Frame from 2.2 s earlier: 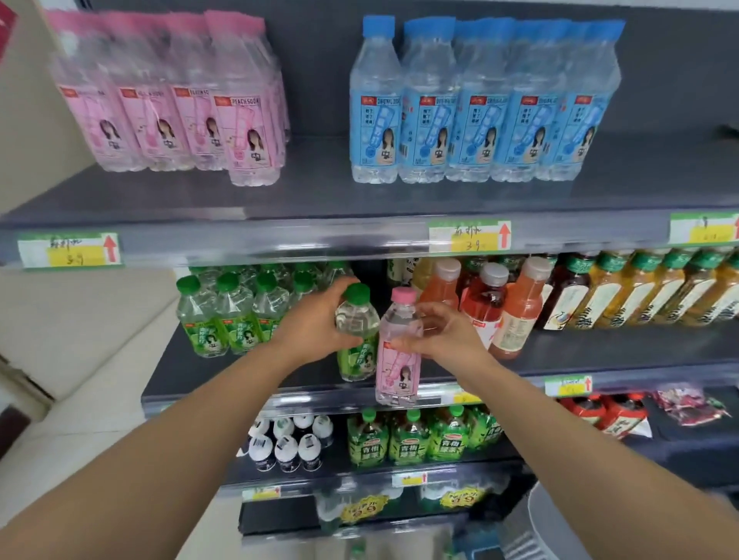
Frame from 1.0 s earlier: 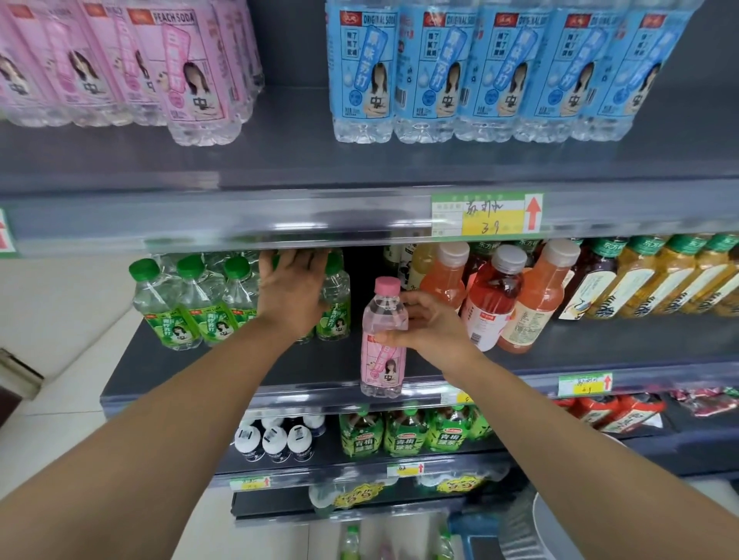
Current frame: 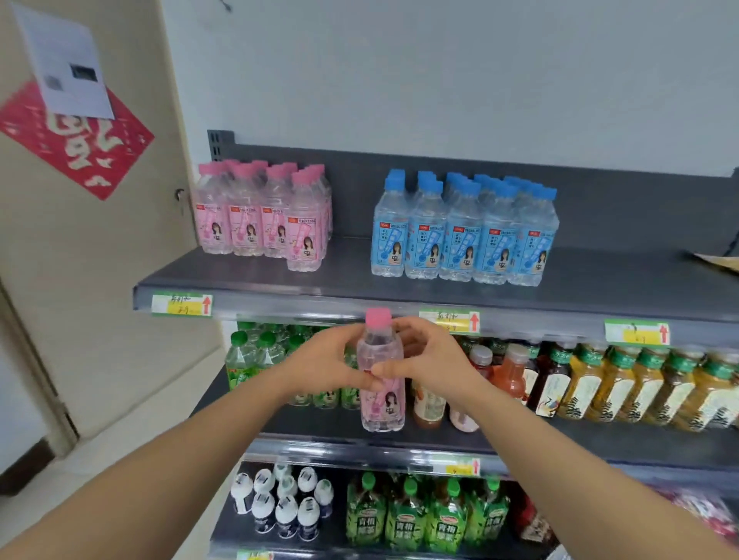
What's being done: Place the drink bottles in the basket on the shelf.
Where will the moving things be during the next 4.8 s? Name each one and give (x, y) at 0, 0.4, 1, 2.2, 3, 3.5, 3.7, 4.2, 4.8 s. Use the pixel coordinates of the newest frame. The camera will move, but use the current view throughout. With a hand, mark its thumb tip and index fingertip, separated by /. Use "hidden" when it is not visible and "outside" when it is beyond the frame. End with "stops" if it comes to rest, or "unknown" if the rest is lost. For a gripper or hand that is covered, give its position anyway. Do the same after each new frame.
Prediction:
pink peach soda bottle: (381, 372) (318, 281) (258, 224) (262, 220) (264, 214) stops
left hand: (384, 389)/(389, 342) (317, 289)/(306, 241) (260, 224)/(248, 191) (262, 220)/(243, 181) (449, 385)/(459, 343) outside outside outside outside
right hand: (373, 373)/(381, 332) (303, 274)/(318, 238) (273, 245)/(287, 228) (315, 269)/(323, 261) (521, 430)/(530, 407) outside outside outside outside

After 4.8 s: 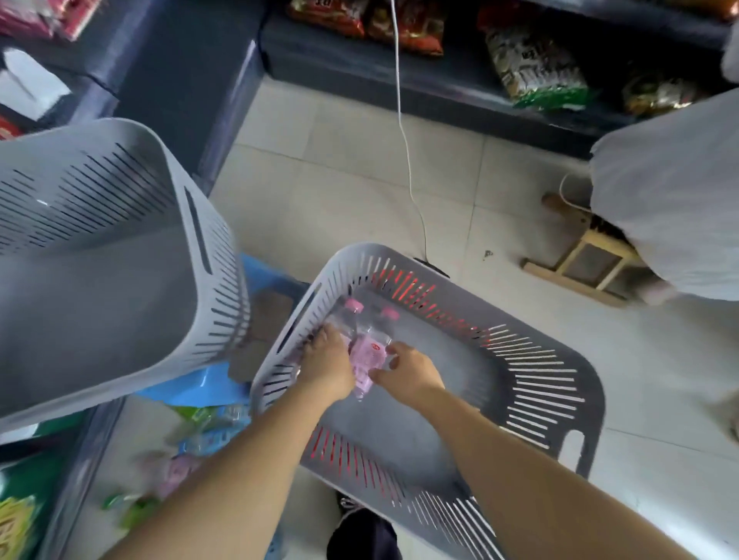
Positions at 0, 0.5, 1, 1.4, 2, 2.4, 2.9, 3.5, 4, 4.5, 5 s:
pink peach soda bottle: (343, 326) (361, 370) (347, 364) (9, 448) hidden hidden hidden hidden hidden hidden hidden
pink peach soda bottle: (369, 352) (393, 365) (401, 354) outside hidden hidden hidden hidden hidden hidden hidden
left hand: (348, 376)/(323, 322) (373, 397)/(346, 347) (381, 382)/(336, 321) outside unknown
right hand: (372, 373)/(384, 350) (367, 360)/(394, 360) (380, 365)/(389, 328) outside/(13, 366) unknown

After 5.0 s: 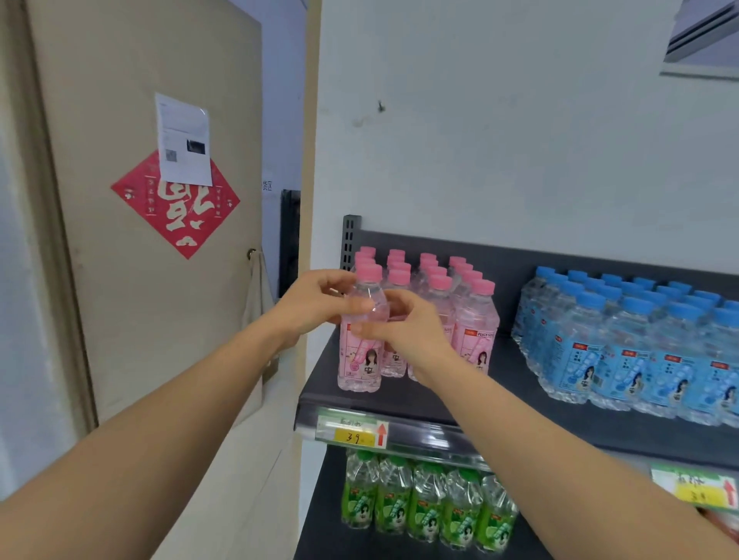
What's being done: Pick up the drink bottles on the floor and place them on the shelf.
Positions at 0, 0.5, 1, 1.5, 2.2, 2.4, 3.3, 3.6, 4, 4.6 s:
pink peach soda bottle: (364, 329) (349, 322) (354, 318) (363, 319) (377, 334) stops
left hand: (376, 305)/(369, 286) (361, 299)/(362, 282) (364, 290)/(363, 277) (391, 297)/(372, 263) outside/(563, 541) outside outside outside outside outside
right hand: (350, 332)/(375, 295) (363, 337)/(376, 314) (381, 346)/(388, 335) (441, 378)/(446, 361) outside outside outside outside outside outside

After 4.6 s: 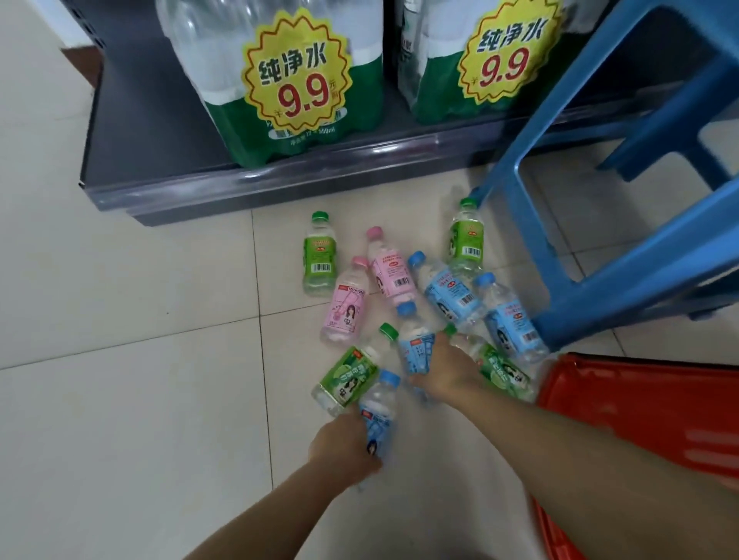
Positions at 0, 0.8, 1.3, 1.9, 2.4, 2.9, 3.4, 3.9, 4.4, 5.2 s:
blue-label soda bottle: (417, 350) (491, 236) hidden hidden hidden hidden hidden hidden hidden hidden
left hand: (383, 463)/(358, 410) (388, 421)/(407, 297) unknown
right hand: (407, 378)/(431, 345) (415, 321)/(431, 258) unknown

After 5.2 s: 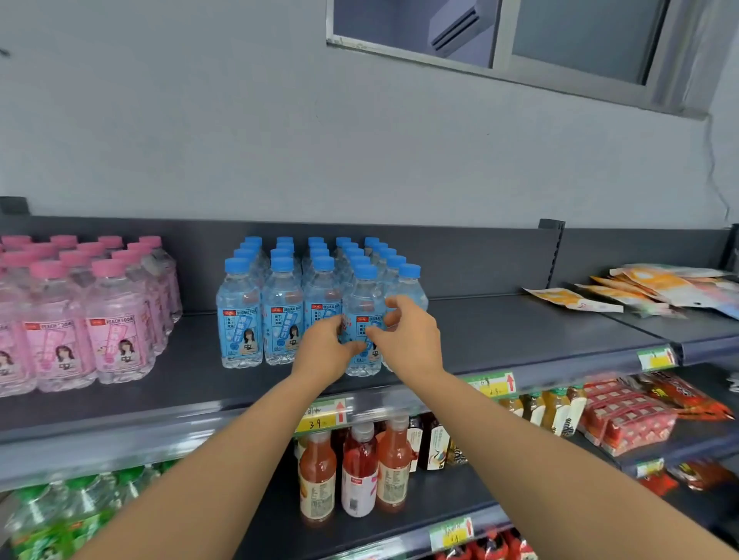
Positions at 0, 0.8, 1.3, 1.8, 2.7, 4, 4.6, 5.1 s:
green-label soda bottle: outside outside outside outside outside outside outside (216, 529)
left hand: (369, 340)/(355, 334) outside/(302, 532) outside outside outside outside outside outside
right hand: (370, 325)/(387, 299) outside/(396, 526) outside outside outside outside outside (192, 535)/(237, 496)

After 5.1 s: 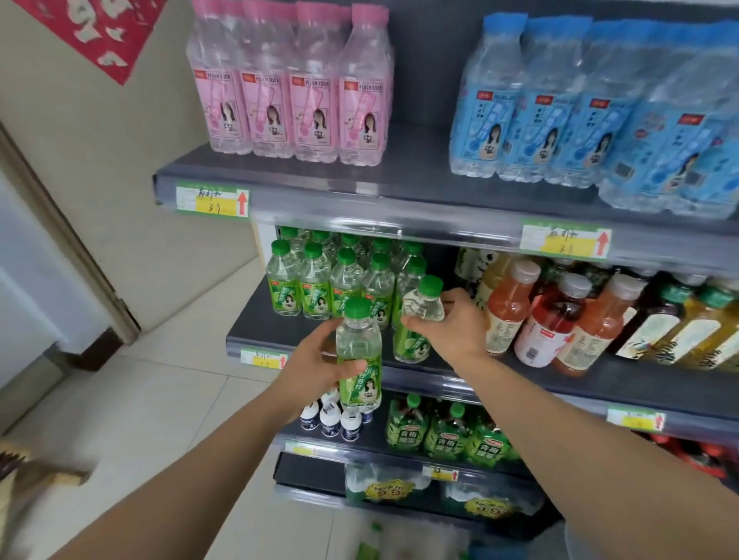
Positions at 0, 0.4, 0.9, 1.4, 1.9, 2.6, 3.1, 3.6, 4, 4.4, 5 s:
green-label soda bottle: (358, 356) (345, 343) (352, 334) (369, 316) (373, 317) (372, 304) (372, 304) hidden hidden hidden hidden
left hand: (364, 364)/(348, 320) (350, 352)/(338, 312) (354, 343)/(346, 304) (375, 325)/(361, 284) (377, 327)/(358, 298) (366, 404)/(361, 373) outside/(364, 534) outside outside outside outside
right hand: (401, 317)/(434, 302) (391, 311)/(422, 301) (388, 315)/(424, 305) (398, 328)/(431, 308) (409, 341)/(437, 319) (437, 423)/(453, 394) outside/(454, 552) outside outside outside outside

